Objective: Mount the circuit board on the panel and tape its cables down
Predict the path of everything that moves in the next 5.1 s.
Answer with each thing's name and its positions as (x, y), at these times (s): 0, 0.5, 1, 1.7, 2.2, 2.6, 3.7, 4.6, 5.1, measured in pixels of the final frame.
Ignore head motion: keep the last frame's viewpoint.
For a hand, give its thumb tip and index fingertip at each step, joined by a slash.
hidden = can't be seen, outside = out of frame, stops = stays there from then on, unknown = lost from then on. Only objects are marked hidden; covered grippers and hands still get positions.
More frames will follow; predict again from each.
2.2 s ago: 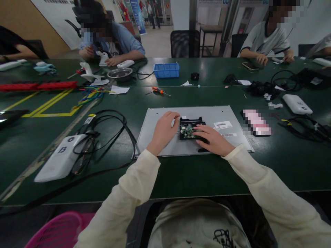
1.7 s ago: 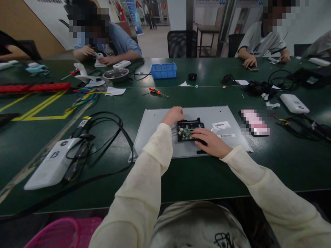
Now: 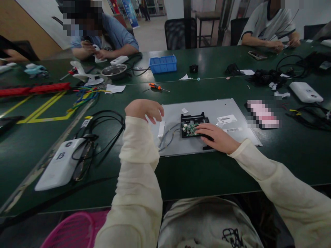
long white tape strip: (161, 129) hidden hidden hidden hidden hidden hidden (166, 140) (165, 140)
small white tape piece: (185, 110) (185, 110) (186, 110) (189, 108) (208, 120) (208, 121) hidden hidden hidden
right hand: (203, 139)/(194, 133) (202, 140)/(194, 133) (203, 139)/(195, 134) (203, 136)/(196, 129) (211, 125)/(208, 121) (211, 125)/(207, 125) (210, 125)/(205, 124) stops

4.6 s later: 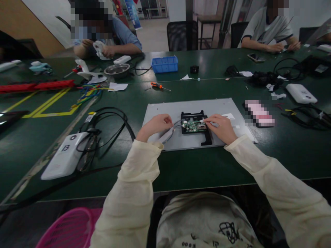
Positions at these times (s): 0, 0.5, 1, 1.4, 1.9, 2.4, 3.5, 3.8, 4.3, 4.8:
long white tape strip: (166, 136) (165, 136) (162, 123) stops
left hand: (172, 125)/(172, 125) (170, 132)/(173, 129) (166, 117)/(165, 117) (165, 115)/(166, 110) (194, 131)/(194, 122) (195, 132)/(193, 123) (194, 132)/(194, 123) (193, 132)/(194, 123) stops
right hand: (207, 123)/(203, 122) (207, 123)/(203, 122) (207, 124)/(203, 122) (208, 123)/(203, 121) (198, 108)/(193, 108) (189, 111)/(187, 113) (188, 114)/(186, 115) (189, 114)/(185, 114) (219, 115)/(215, 110) (216, 123)/(215, 122)

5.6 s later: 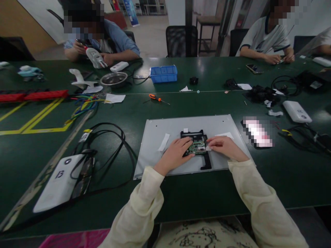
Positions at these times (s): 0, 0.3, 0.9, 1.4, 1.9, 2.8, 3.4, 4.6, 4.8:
long white tape strip: (164, 142) (164, 142) (164, 142) (165, 140) (166, 137) (167, 157) (167, 158) (168, 161) (168, 161)
left hand: (193, 155)/(195, 142) (193, 155)/(195, 142) (194, 155)/(195, 142) (184, 145)/(185, 138) (165, 141)/(170, 132) (162, 152)/(162, 152) (167, 168)/(168, 157) (173, 174)/(172, 160) (173, 171)/(173, 159)
right hand: (211, 148)/(208, 147) (210, 146)/(207, 146) (210, 145)/(209, 144) (212, 140)/(208, 140) (207, 144)/(202, 144) (178, 184)/(169, 167) (179, 185)/(173, 170) (178, 189)/(174, 171) (178, 188)/(175, 171)

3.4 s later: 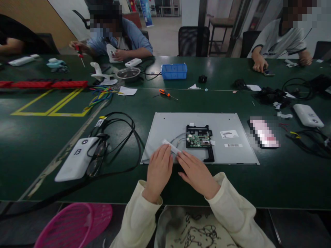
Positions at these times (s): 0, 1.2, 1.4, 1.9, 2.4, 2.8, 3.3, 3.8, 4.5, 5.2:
left hand: (171, 156)/(173, 146) (176, 162)/(176, 149) (176, 159)/(177, 148) (174, 159)/(178, 150) (173, 160)/(178, 152) (175, 159)/(178, 152) (208, 183)/(215, 170) (264, 227)/(268, 211) (257, 231)/(263, 218) (256, 233)/(260, 213)
right hand: (181, 172)/(176, 159) (180, 176)/(177, 159) (180, 176)/(178, 159) (180, 176)/(178, 159) (180, 176)/(178, 159) (181, 176)/(179, 160) (204, 155)/(194, 150) (222, 132)/(217, 125) (219, 135)/(215, 129) (217, 139)/(211, 133)

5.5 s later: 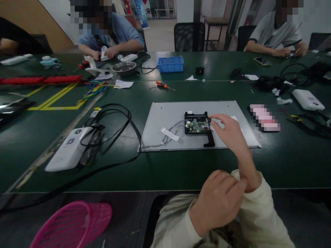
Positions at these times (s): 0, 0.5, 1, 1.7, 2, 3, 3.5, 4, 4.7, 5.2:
long white tape strip: (170, 134) (166, 131) (163, 128) (166, 123) hidden hidden hidden (166, 122) stops
small white tape piece: (213, 128) (213, 127) (213, 126) (222, 121) (222, 124) (222, 123) hidden hidden hidden (223, 123)
left hand: (242, 195)/(247, 185) (182, 139)/(184, 132) (176, 137)/(179, 137) (167, 132)/(169, 132) (185, 122)/(188, 121) (186, 107)/(187, 107) (193, 97)/(194, 94) (227, 151)/(238, 150) (191, 116)/(196, 113) (194, 125)/(191, 111)
right hand: (214, 122)/(209, 118) (216, 127)/(212, 123) (216, 129)/(214, 127) (224, 124)/(222, 118) (222, 125)/(220, 120) (222, 123)/(219, 121) (222, 119)/(217, 118) (197, 129)/(191, 132) (212, 116)/(206, 116) (225, 125)/(221, 122)

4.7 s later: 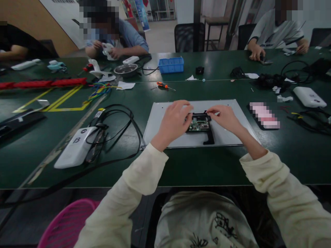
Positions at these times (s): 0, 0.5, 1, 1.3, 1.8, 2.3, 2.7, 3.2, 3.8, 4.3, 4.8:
small white tape piece: hidden (222, 121) (214, 121) (212, 123) (211, 124) (212, 125) (212, 127) hidden hidden hidden hidden
left hand: (190, 115)/(194, 111) (193, 123)/(190, 110) (194, 126)/(191, 113) (195, 129)/(191, 113) stops
right hand: (211, 114)/(206, 114) (225, 124)/(220, 120) (216, 122)/(214, 118) (214, 124)/(213, 124) (211, 127)/(211, 126) (211, 127)/(210, 126) (214, 120)/(212, 121) (206, 122)/(204, 111) (202, 129)/(201, 113) stops

